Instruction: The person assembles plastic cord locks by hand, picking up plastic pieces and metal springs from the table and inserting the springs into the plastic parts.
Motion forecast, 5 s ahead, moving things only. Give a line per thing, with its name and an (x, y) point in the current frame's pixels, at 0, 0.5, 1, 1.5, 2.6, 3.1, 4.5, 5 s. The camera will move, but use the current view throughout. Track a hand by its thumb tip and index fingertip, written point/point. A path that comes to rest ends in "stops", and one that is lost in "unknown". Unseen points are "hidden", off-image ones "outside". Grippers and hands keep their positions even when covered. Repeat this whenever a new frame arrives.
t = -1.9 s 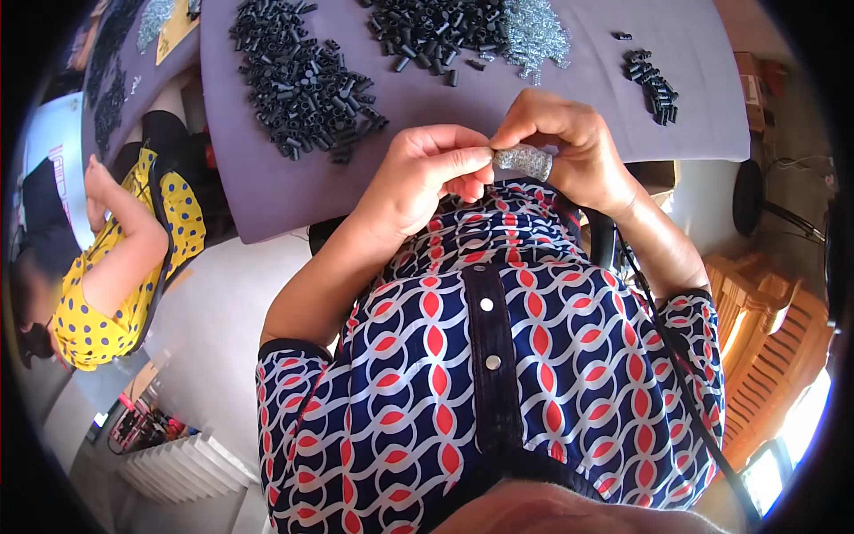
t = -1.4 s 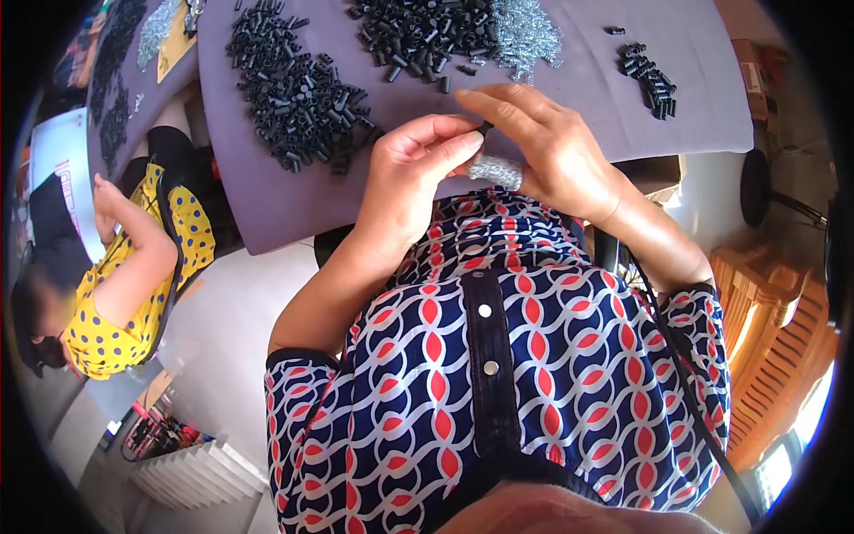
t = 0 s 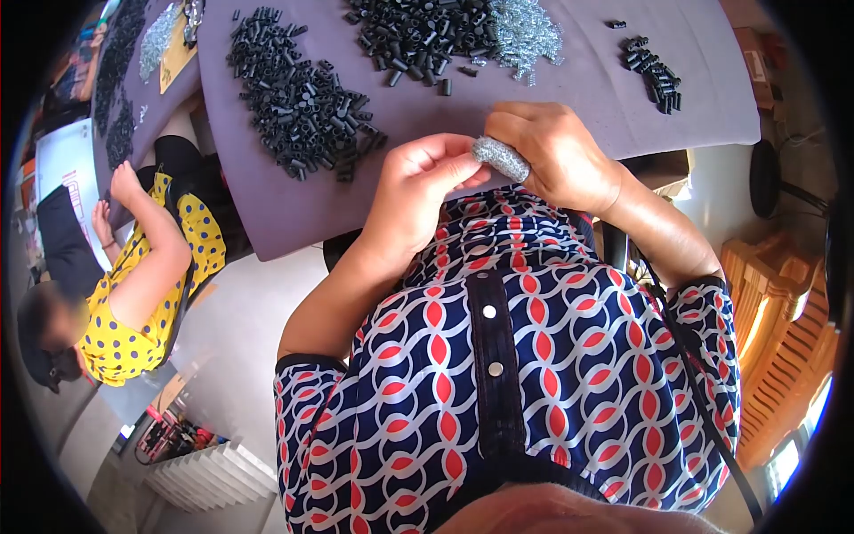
left hand: (473, 154)/(484, 149) (479, 161)/(500, 165) (475, 140)/(485, 135) (480, 150)/(481, 140) (483, 134)/(492, 132) (488, 137)/(511, 144) (453, 99)/(449, 78) (442, 128)/(445, 109)
right hand: (494, 164)/(494, 140) (510, 170)/(506, 146) (535, 123)/(516, 122) (506, 149)/(501, 135) (483, 167)/(493, 117) (495, 163)/(490, 129) (522, 121)/(490, 78) (513, 121)/(487, 83)

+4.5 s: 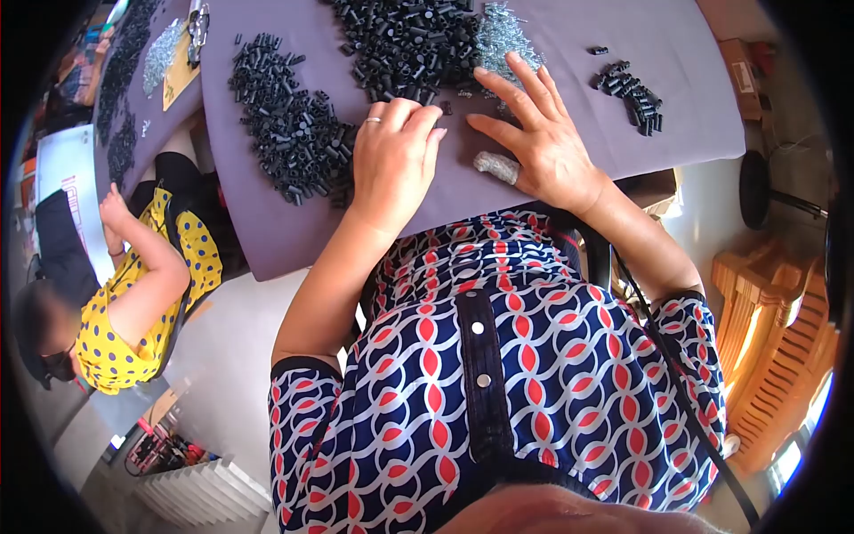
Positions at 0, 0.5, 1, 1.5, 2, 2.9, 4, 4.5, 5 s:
black plastic cord lock plunger: hidden (433, 150) (433, 157) (435, 155) (434, 154) (441, 165) (474, 158) (467, 169) (458, 165)
small metal spring: hidden hidden hidden (503, 105) (507, 133) hidden hidden (495, 171) (482, 168)
left hand: (440, 131)/(436, 111) (429, 159)/(432, 140) (429, 162)/(434, 143) (430, 164)/(435, 145) (433, 162)/(434, 143) (437, 172)/(434, 163) (477, 164)/(476, 146) (468, 179)/(464, 161) (465, 179)/(468, 156)
right hand: (506, 150)/(474, 110) (496, 151)/(471, 115) (496, 162)/(484, 119) (517, 162)/(511, 110) (526, 177)/(523, 132) (543, 146)/(528, 129) (553, 132)/(553, 126) (507, 177)/(496, 150) (525, 189)/(483, 151)

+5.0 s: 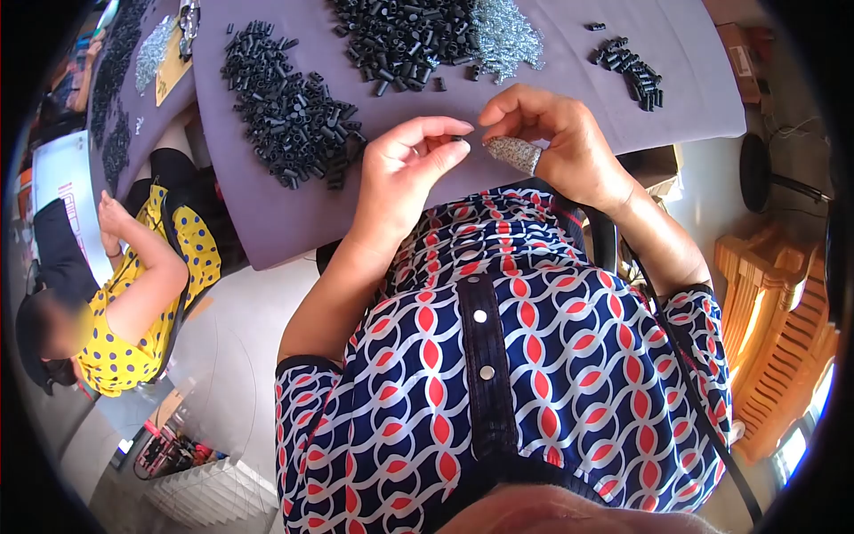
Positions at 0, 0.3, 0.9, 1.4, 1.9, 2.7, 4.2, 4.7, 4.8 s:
black plastic cord lock plunger: (458, 139) (463, 136) (474, 152) (452, 149) (429, 143) (458, 152) (484, 134) (486, 138) (490, 139)
black plastic cord lock barrel: hidden hidden hidden hidden hidden (467, 146) (485, 139) (489, 142) (493, 142)
left hand: (466, 152)/(468, 129) (453, 130)/(458, 121) (456, 149)/(464, 142) (444, 161)/(450, 150) (426, 153)/(429, 143) (458, 162)/(458, 150) (477, 144)/(488, 138) (483, 148)/(493, 143) (487, 149)/(496, 144)
right hand: (528, 162)/(483, 123) (493, 154)/(476, 125) (492, 157)/(484, 132) (481, 146)/(457, 112) (460, 95)/(449, 86) (525, 159)/(468, 142) (494, 157)/(457, 114) (482, 162)/(456, 122) (483, 164)/(459, 124)

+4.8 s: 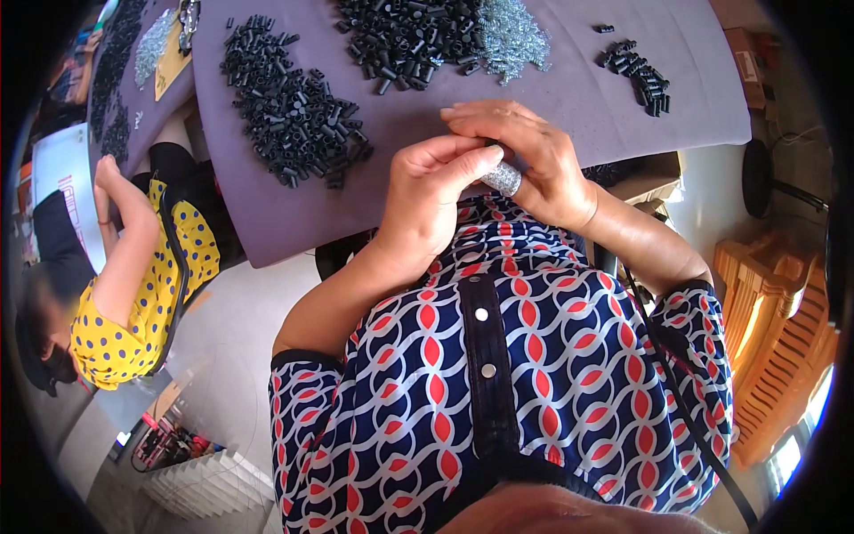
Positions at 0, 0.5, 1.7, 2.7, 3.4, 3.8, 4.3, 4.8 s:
black plastic cord lock plunger: hidden hidden hidden hidden (422, 82) (464, 131) (481, 170) (469, 177)
left hand: (487, 153)/(497, 147) (467, 141)/(499, 144) (343, 120)/(335, 103) (415, 110)/(414, 95) (414, 90)/(412, 79) (458, 138)/(457, 130) (474, 175)/(476, 161) (460, 181)/(467, 169)
right hand: (483, 168)/(459, 126) (487, 167)/(459, 114) (624, 85)/(613, 38) (536, 131)/(507, 109) (541, 125)/(523, 108) (516, 132)/(511, 118) (501, 184)/(492, 161) (475, 171)/(467, 151)

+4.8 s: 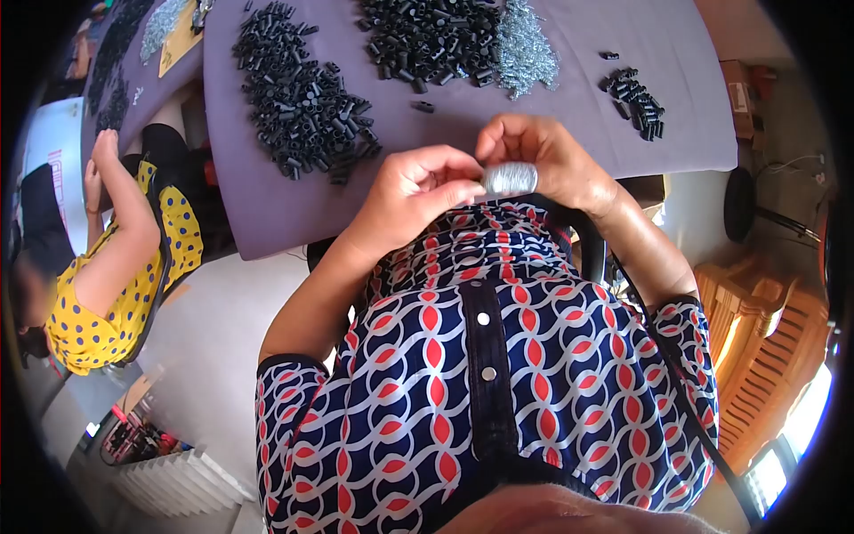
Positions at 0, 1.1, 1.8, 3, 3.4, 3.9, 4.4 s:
black plastic cord lock plunger: (480, 183) (457, 167) hidden (458, 166) stops
left hand: (471, 187)/(479, 176) (453, 179)/(457, 167) unknown
right hand: (490, 177)/(482, 158) (514, 96)/(494, 68) (531, 111)/(504, 86) (526, 98)/(489, 64) (510, 106)/(478, 70) (526, 113)/(496, 85) (480, 87)/(462, 74)

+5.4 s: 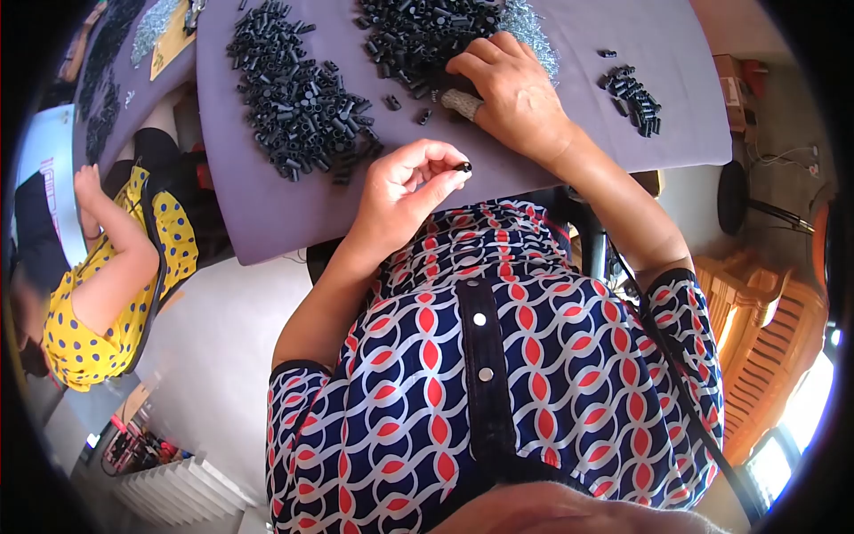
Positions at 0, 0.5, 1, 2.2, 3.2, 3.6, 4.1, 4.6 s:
black plastic cord lock plunger: (463, 167) (460, 154) (475, 144) (470, 133) (502, 159) hidden hidden hidden
black plastic cord lock barrel: hidden (469, 98) (490, 139) (474, 128) (503, 164) hidden hidden hidden
left hand: (457, 178)/(462, 164) (457, 164)/(460, 152) (471, 153)/(474, 144) (462, 139)/(468, 136) (485, 153)/(507, 156) (479, 156)/(502, 158) (490, 165)/(510, 169) (440, 126)/(432, 103)
right hand: (476, 91)/(455, 71) (480, 105)/(463, 83) (501, 143)/(486, 132) (498, 163)/(474, 97) (486, 185)/(474, 132) (482, 183)/(469, 133) (488, 191)/(470, 144) (575, 102)/(581, 65)

